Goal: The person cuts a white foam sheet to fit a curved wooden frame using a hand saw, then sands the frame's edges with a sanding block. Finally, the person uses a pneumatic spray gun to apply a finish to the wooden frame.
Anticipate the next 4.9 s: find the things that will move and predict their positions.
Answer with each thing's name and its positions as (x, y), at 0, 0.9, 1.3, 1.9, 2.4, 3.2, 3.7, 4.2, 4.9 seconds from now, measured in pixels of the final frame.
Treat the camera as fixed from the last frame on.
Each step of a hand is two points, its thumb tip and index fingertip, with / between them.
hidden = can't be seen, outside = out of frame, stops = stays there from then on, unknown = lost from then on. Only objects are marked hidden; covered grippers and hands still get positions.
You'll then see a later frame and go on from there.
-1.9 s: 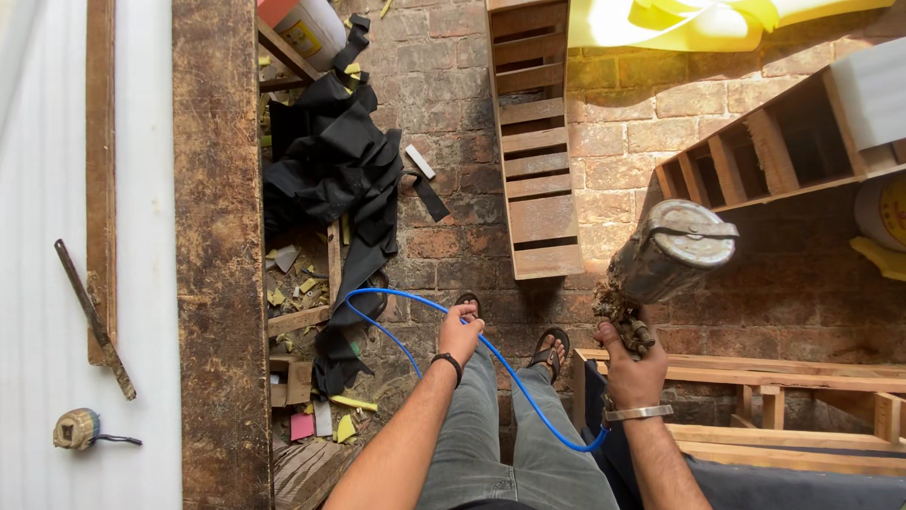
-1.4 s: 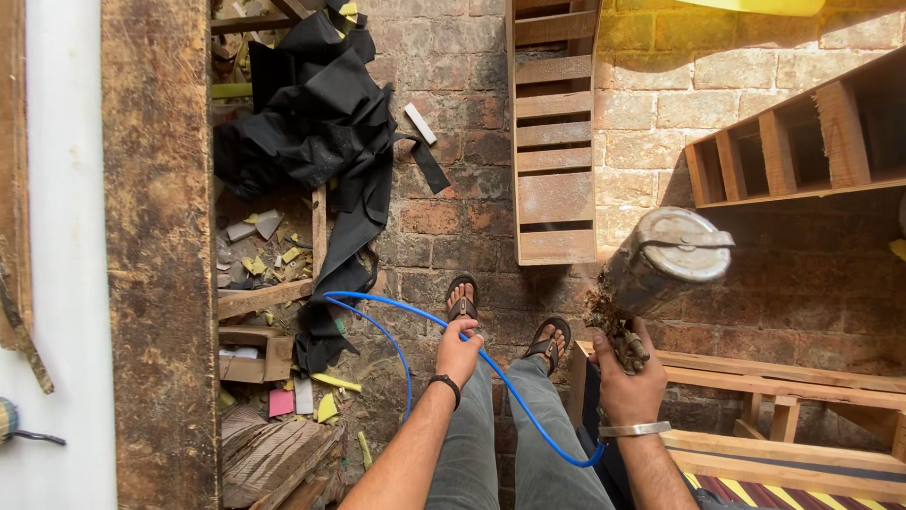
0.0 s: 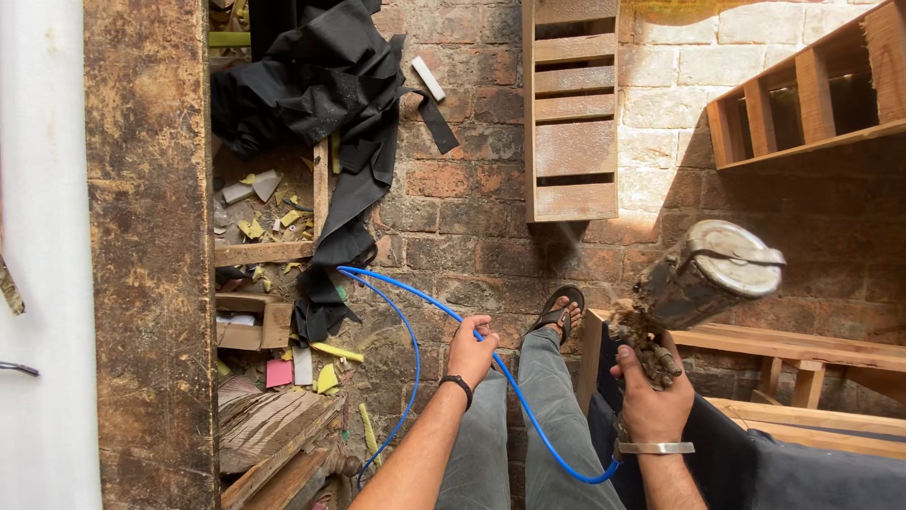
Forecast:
metal pneumatic spray gun: (682, 295) (719, 199) (703, 138) (688, 73) (688, 39) outside outside outside outside
blue air hose: (456, 316) (460, 280) (466, 250) (449, 203) (445, 185) (440, 178) (450, 124) (460, 83) (434, 28)
left hand: (494, 336)/(484, 320) (501, 293)/(489, 279) (505, 262)/(495, 250) (481, 210)/(477, 203) (475, 190)/(473, 185) (467, 183)/(463, 173) (486, 135)/(480, 123) (500, 95)/(492, 80) (481, 33)/(470, 19)
right hand: (623, 349)/(655, 326) (658, 260)/(679, 237) (655, 205)/(671, 186) (632, 136)/(658, 122) (625, 99)/(641, 95) (616, 51)/(633, 43) (619, 19)/(639, 9) outside outside

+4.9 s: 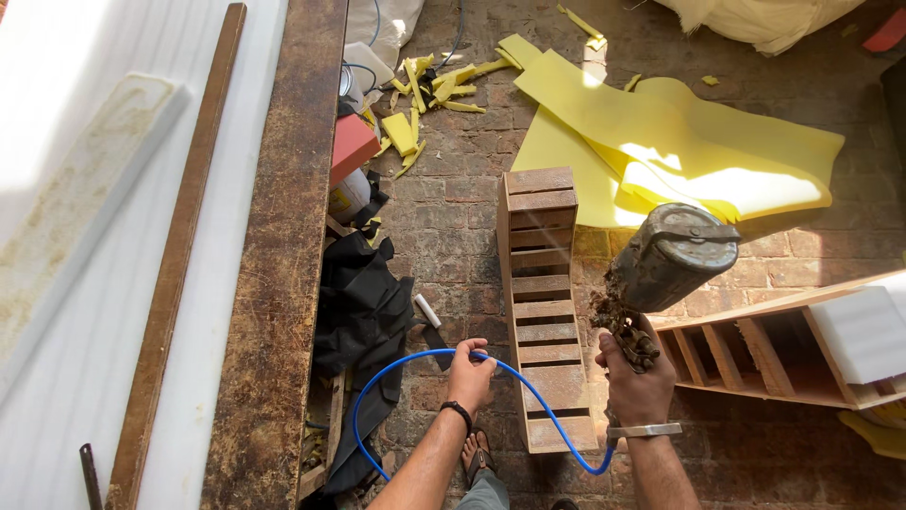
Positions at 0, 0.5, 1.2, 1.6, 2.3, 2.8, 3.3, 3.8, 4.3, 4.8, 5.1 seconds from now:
metal pneumatic spray gun: (654, 279) (647, 264) (683, 297) (701, 312) (702, 388) (746, 497) outside outside outside outside outside
blue air hose: (456, 351) (451, 347) (456, 360) (461, 364) (485, 394) (508, 463) (508, 496) outside outside outside outside
left hand: (493, 361)/(484, 345) (486, 356)/(479, 339) (492, 369)/(485, 352) (495, 375)/(487, 357) (524, 410)/(515, 389) (551, 479)/(540, 455) outside/(547, 488) outside outside outside outside
right hand: (605, 338)/(630, 314) (601, 325)/(625, 302) (627, 350)/(652, 329) (643, 361)/(649, 354) (653, 461)/(671, 430) outside outside outside outside outside outside

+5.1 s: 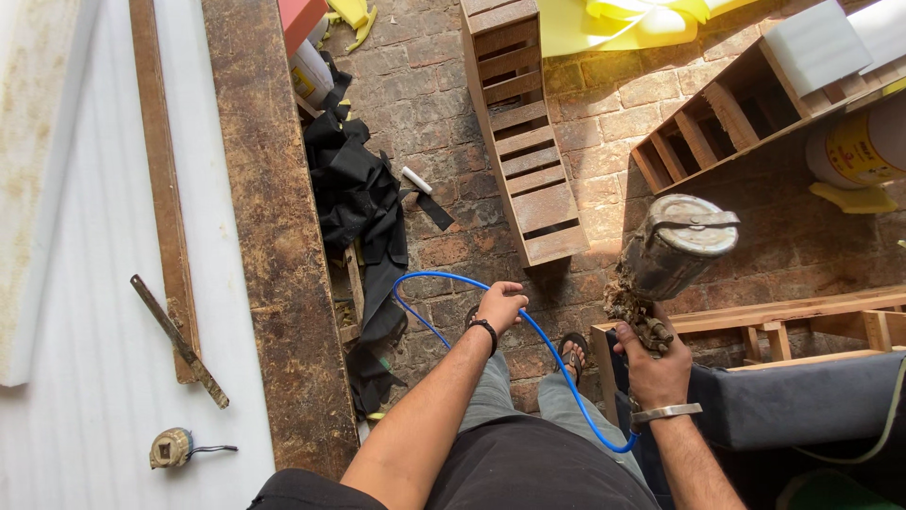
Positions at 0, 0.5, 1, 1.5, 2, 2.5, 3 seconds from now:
metal pneumatic spray gun: (665, 265) (701, 317) (707, 348) (421, 471) outside outside outside
blue air hose: (480, 285) (502, 332) (510, 386) outside outside outside outside
left hand: (525, 300)/(519, 288) (552, 344)/(543, 331) (560, 393)/(542, 376) outside/(486, 504) outside outside outside
right hand: (621, 326)/(642, 301) (666, 381)/(685, 349) (680, 420)/(685, 375) outside/(450, 486) outside outside outside

